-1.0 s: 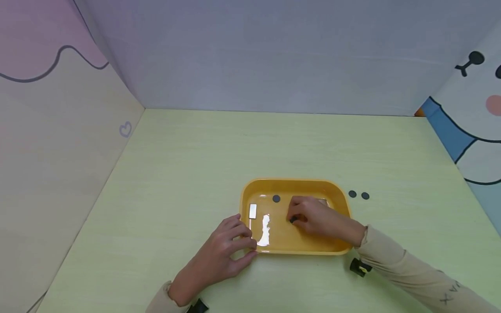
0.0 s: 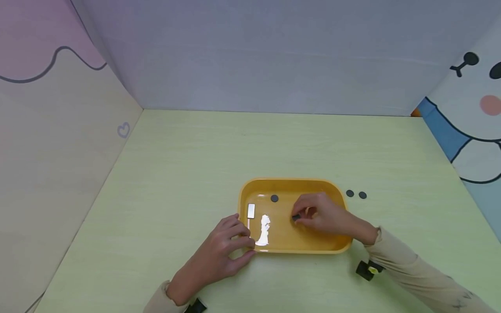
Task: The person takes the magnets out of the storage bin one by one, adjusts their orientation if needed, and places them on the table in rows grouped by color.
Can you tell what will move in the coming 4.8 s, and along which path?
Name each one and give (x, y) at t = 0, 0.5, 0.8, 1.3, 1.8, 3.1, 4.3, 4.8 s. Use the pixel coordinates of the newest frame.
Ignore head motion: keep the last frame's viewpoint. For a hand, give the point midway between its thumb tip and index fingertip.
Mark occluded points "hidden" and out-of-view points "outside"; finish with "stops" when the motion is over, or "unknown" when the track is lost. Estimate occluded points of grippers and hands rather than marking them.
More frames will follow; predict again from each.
round black magnet: (296, 217) (302, 216) (308, 215) (316, 214) (323, 212) (348, 211) (360, 209) (364, 208)
right hand: (292, 221) (299, 219) (305, 218) (314, 217) (321, 216) (345, 212) (357, 211) (362, 210)

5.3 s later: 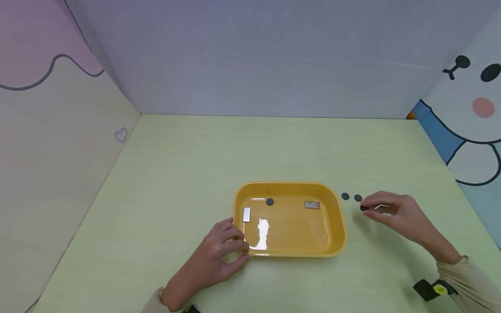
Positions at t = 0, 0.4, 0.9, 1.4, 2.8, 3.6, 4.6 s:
round black magnet: (364, 208) (369, 205) (372, 201) (373, 200) (371, 199) hidden hidden
right hand: (361, 210) (366, 207) (369, 203) (370, 202) (369, 199) (359, 193) (341, 195)

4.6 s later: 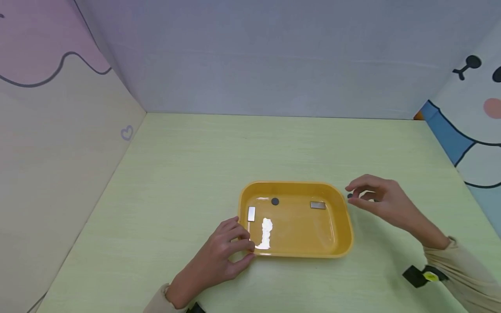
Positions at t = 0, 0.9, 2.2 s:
right hand: (347, 196) (328, 196) (298, 199)

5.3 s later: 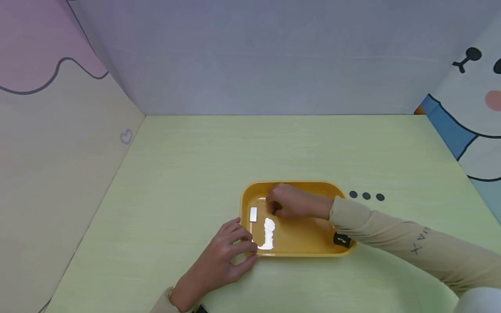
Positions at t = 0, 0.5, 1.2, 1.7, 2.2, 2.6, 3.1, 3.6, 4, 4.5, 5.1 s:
round black magnet: (275, 210) (274, 211) (276, 209) (284, 207) (293, 209) (304, 211) (316, 213) (327, 211) (338, 210) (349, 207) (361, 210)
right hand: (274, 211) (272, 213) (275, 212) (283, 210) (293, 212) (303, 214) (316, 216) (326, 216) (337, 213) (348, 209) (360, 211)

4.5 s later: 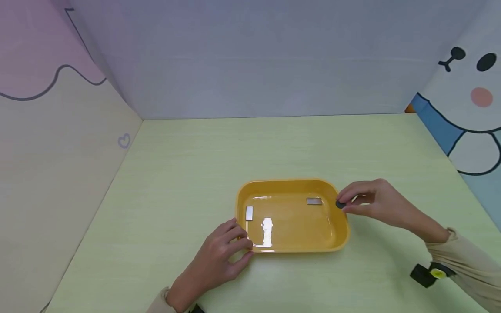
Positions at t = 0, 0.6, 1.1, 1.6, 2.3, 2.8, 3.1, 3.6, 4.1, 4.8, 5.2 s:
round black magnet: (341, 204) (353, 207) (367, 206) (378, 204) (388, 199) (388, 195) (387, 195) (385, 193) (385, 193) (385, 193) hidden
right hand: (340, 207) (352, 208) (365, 209) (377, 206) (387, 202) (387, 198) (385, 197) (385, 196) (385, 196) (381, 191) (373, 189)

